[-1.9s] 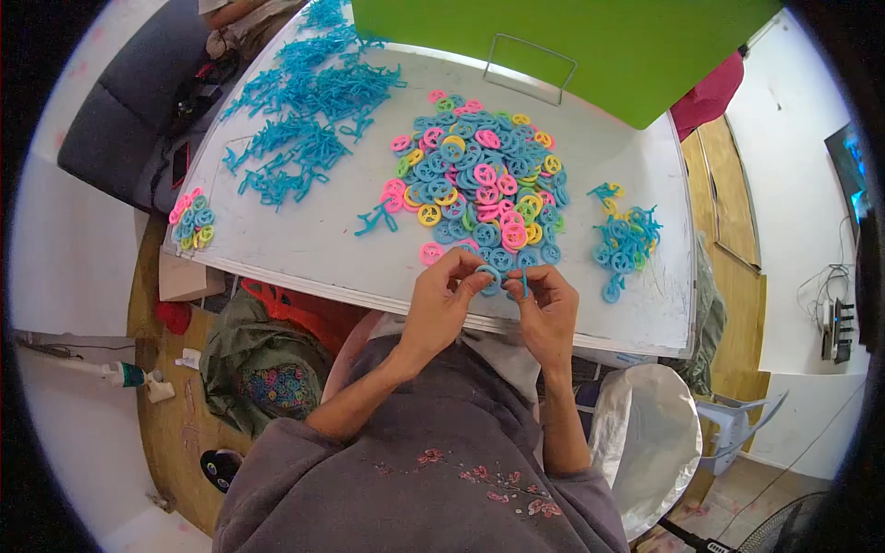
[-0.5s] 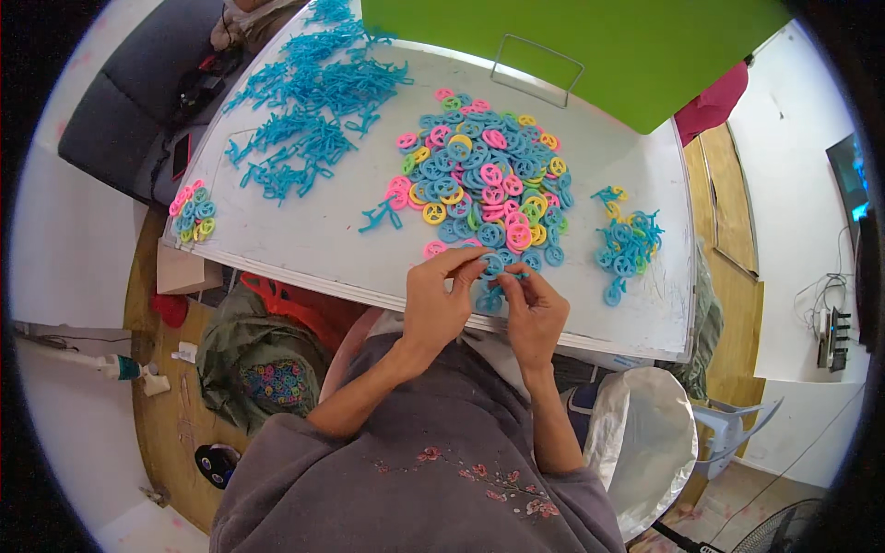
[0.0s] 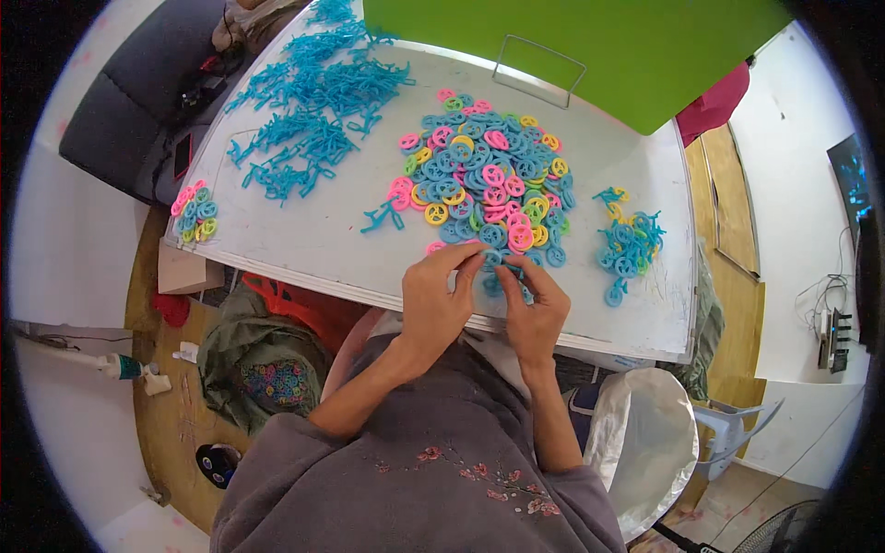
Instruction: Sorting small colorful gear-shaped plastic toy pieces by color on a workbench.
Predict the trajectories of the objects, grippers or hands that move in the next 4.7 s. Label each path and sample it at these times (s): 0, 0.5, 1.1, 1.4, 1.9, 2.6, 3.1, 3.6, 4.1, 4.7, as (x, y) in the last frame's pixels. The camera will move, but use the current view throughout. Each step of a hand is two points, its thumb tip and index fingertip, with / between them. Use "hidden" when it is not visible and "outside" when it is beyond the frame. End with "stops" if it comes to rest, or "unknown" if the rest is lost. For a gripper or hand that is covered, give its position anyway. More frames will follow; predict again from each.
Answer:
teal plastic axle with a blue wheel: (520, 279) (629, 244) hidden hidden hidden hidden hidden hidden hidden hidden
blue plastic wheel: (491, 260) (616, 255) hidden hidden hidden hidden hidden hidden hidden hidden
teal plastic axle: (384, 214) (384, 214) (521, 287) (557, 296) (553, 304) (535, 295) (536, 291) (532, 292) (559, 294) (569, 296)
blue plastic wheel: hidden (525, 289) (525, 289) (525, 289) (532, 294) (517, 287) (522, 290) (516, 292) (545, 318) (560, 317)
left hand: (474, 258)/(478, 243) (383, 222)/(371, 194) (492, 284)/(508, 259) (516, 296)/(523, 268) (524, 292)/(519, 277) (500, 286)/(509, 281) (501, 279)/(520, 272) (501, 289)/(515, 281) (522, 320)/(539, 308) (495, 296)/(494, 273)
right hand: (506, 270)/(512, 261) (634, 251)/(636, 244) (538, 305)/(546, 264) (560, 297)/(562, 289) (557, 310)/(560, 296) (543, 303)/(543, 287) (535, 295)/(531, 286) (540, 298)/(543, 285) (566, 299)/(563, 275) (562, 294)/(558, 283)

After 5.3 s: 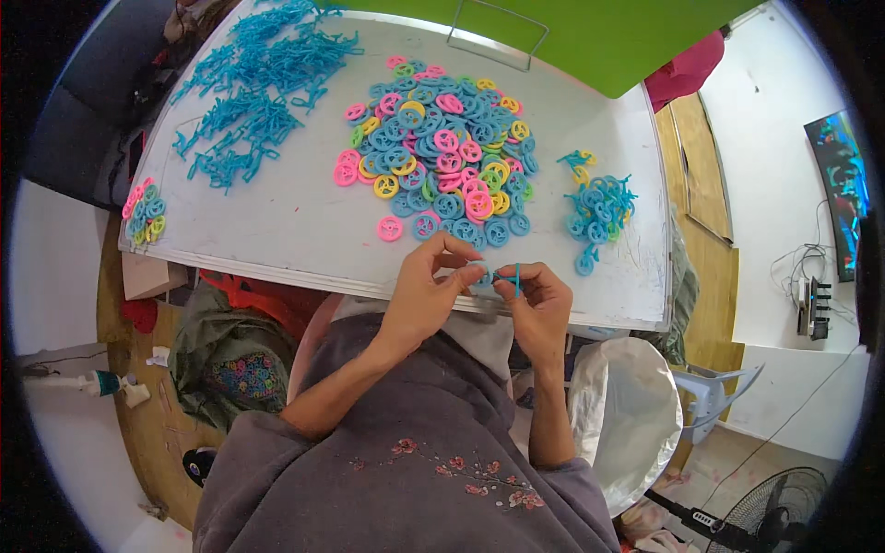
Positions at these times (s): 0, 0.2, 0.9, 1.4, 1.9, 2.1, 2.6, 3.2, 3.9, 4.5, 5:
teal plastic axle: (512, 278) (515, 277) (500, 263) (498, 253) (494, 261) (496, 260) (584, 246) (595, 230) stops
blue plastic wheel: (509, 293) (504, 293) (483, 296) (478, 284) hidden hidden hidden hidden hidden hidden hidden
blue plastic wheel: (481, 276) (476, 273) (470, 257) (473, 249) (470, 251) (472, 252) (566, 250) (576, 224) stops
teal plastic axle: hidden hidden hidden hidden hidden hidden hidden hidden (390, 217) (488, 248) (466, 255)
pink plastic wheel: (390, 228) (390, 228) (390, 228) (390, 228) (390, 228) (390, 228) (390, 228) (390, 228) (390, 228) (393, 230) (432, 252)
left hand: (478, 269)/(472, 257) (475, 264)/(467, 256) (462, 252)/(463, 246) (463, 248)/(468, 235) (455, 250)/(465, 242) (455, 249)/(465, 240) (327, 179)/(321, 158) (272, 164)/(271, 154) (356, 218)/(360, 199) (384, 237)/(379, 217) (429, 249)/(429, 243)
right hand: (496, 283)/(501, 273) (498, 280)/(505, 272) (485, 268)/(493, 249) (486, 253)/(487, 252) (482, 259)/(490, 251) (483, 261)/(490, 250) (581, 251)/(583, 239) (593, 233)/(603, 221) (439, 254)/(457, 219) (481, 243)/(477, 236) (456, 263)/(454, 242)

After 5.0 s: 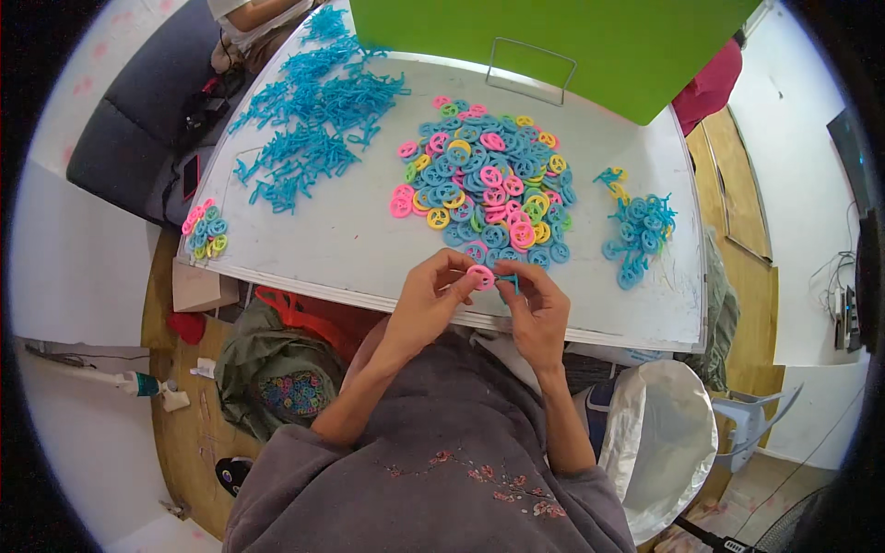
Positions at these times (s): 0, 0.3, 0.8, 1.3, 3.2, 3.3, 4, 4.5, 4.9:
teal plastic axle: (510, 281) (511, 279) (509, 281) (505, 279) (506, 279) (505, 279) (504, 272) (486, 279) (485, 282)
pink plastic wheel: (401, 207) (401, 207) (401, 207) (401, 207) (401, 207) (401, 207) (400, 208) (455, 267) (455, 267)
left hand: (478, 274)/(477, 270) (473, 270)/(476, 268) (476, 271)/(474, 271) (474, 267)/(480, 263) (475, 270)/(483, 257) (474, 271)/(481, 258) (393, 207)/(387, 197) (452, 261)/(453, 260) (452, 262)/(452, 262)
right hand: (502, 288)/(500, 268) (505, 284)/(510, 258) (499, 286)/(501, 276) (504, 281)/(511, 261) (509, 283)/(506, 266) (509, 284)/(506, 267) (490, 279)/(496, 265) (480, 288)/(485, 273) (490, 288)/(485, 273)

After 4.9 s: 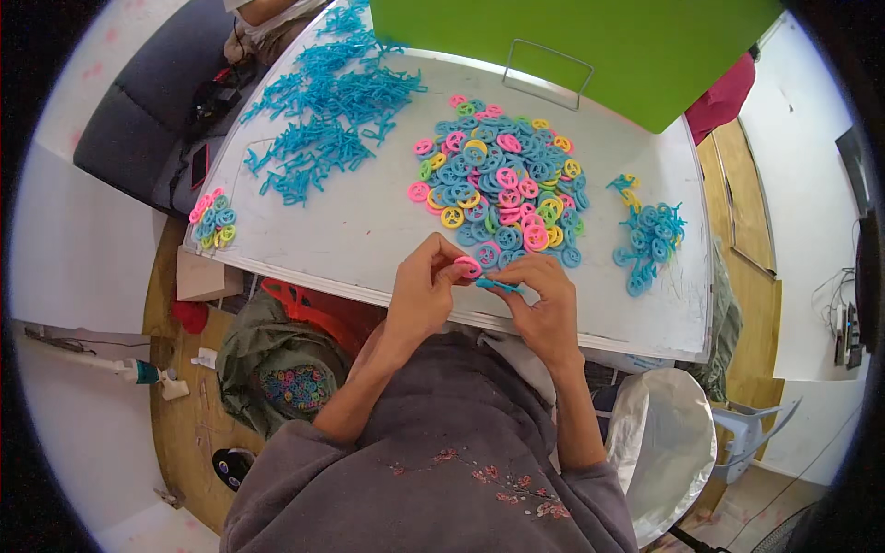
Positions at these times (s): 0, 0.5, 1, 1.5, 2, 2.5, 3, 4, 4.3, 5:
teal plastic axle: (496, 283) (506, 281) (512, 279) (509, 273) (504, 269) (499, 270) (501, 266) (511, 264) (592, 249) (645, 245)
pink plastic wheel: hidden hidden hidden (504, 301) hidden hidden hidden hidden (578, 276) (636, 259)
pink plastic wheel: (467, 267) (474, 274) (480, 271) (478, 273) (472, 263) (470, 266) (474, 266) (489, 280) (581, 247) (650, 230)
left hand: (463, 261)/(463, 262) (468, 270)/(471, 271) (461, 265)/(475, 259) (456, 271)/(477, 260) (466, 259)/(470, 254) (466, 260)/(470, 259) (460, 259)/(468, 259) (486, 286)/(489, 278) (454, 248)/(450, 225) (371, 129)/(371, 122)
right hand: (501, 289)/(497, 274) (498, 290)/(508, 279) (496, 283)/(504, 278) (493, 274)/(494, 275) (497, 274)/(505, 267) (494, 275)/(504, 266) (492, 267)/(494, 270) (510, 270)/(521, 233) (586, 259)/(592, 233) (642, 262)/(654, 242)

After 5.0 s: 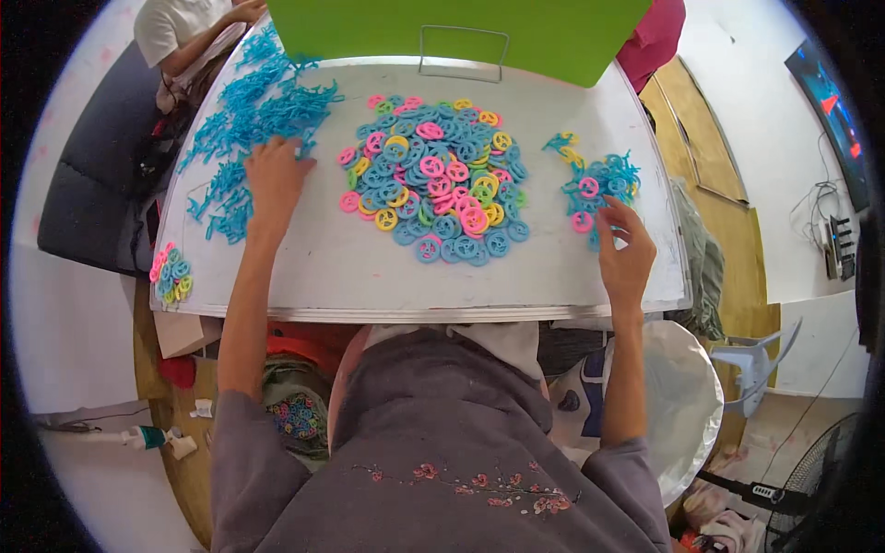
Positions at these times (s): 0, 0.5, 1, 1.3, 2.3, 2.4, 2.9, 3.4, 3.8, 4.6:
teal plastic axle: (304, 147) (286, 169) (494, 263) (507, 257) (478, 271) (479, 271) (480, 274) (482, 267) (479, 266) (487, 301)
blue plastic wheel: (427, 250) (427, 250) (428, 249) (428, 249) (447, 273) (448, 274) (447, 269) (456, 267) (453, 266) (459, 313)
left hand: (297, 150)/(296, 143) (307, 154)/(311, 141) (462, 255)/(472, 243) (425, 248)/(417, 234) (435, 274)/(439, 264) (438, 278)/(441, 264) (438, 274)/(442, 256) (446, 266)/(452, 248) (441, 266)/(448, 245) (444, 272)/(452, 258)
right hand: (597, 220)/(606, 197) (566, 229)/(573, 207) (478, 271)/(486, 238) (495, 264)/(499, 247) (466, 278)/(467, 265) (467, 278)/(469, 262) (470, 276)/(473, 251) (472, 273)/(473, 266) (469, 270)/(469, 268) (482, 309)/(467, 288)

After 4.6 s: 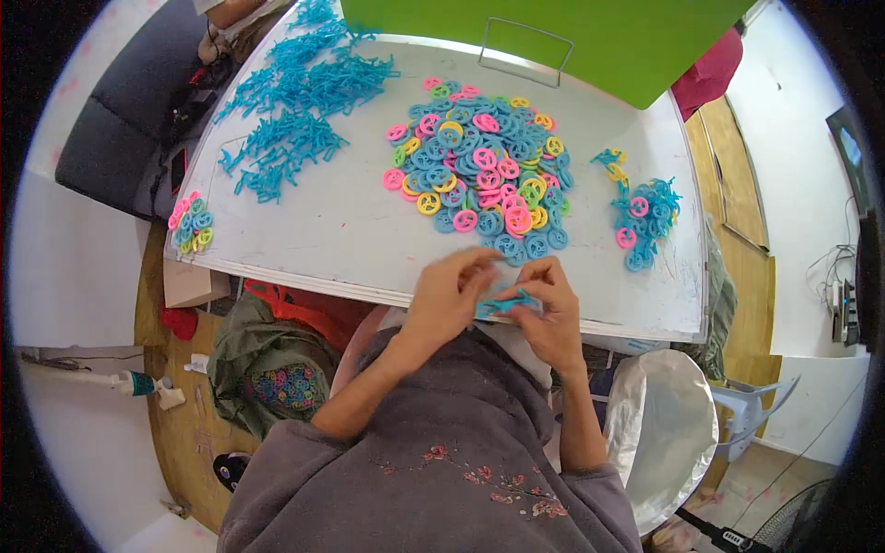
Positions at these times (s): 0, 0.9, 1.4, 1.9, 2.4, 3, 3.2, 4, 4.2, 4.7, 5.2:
teal plastic axle: (517, 303) (513, 266) (502, 272) (500, 270) (509, 268) (516, 262) (517, 263) (524, 277) (568, 252) (613, 224) (613, 224)
blue plastic wheel: (488, 310) (491, 260) hidden hidden hidden (510, 293) hidden hidden hidden hidden hidden
blue plastic wheel: (445, 221) (447, 221) (474, 259) (474, 258) (480, 263) (488, 263) (482, 260) (491, 279) (545, 250) (592, 219) (592, 219)
teal plastic axle: hidden hidden hidden hidden hidden hidden hidden hidden hidden (328, 150) (374, 186)
left hand: (480, 266)/(489, 253) (443, 233)/(444, 211) (464, 256)/(472, 244) (456, 255)/(467, 247) (458, 255)/(469, 251) (461, 256)/(479, 248) (462, 257)/(477, 245) (482, 280)/(486, 266) (413, 198)/(405, 175) (334, 165)/(329, 154) (355, 186)/(362, 168)
right hand: (511, 310)/(501, 286) (504, 274)/(512, 262) (503, 276)/(508, 263) (495, 281)/(502, 269) (496, 277)/(499, 269) (503, 265)/(497, 265) (498, 265)/(498, 264) (523, 284)/(523, 271) (578, 262)/(577, 252) (638, 245)/(643, 241) (568, 253)/(575, 233)

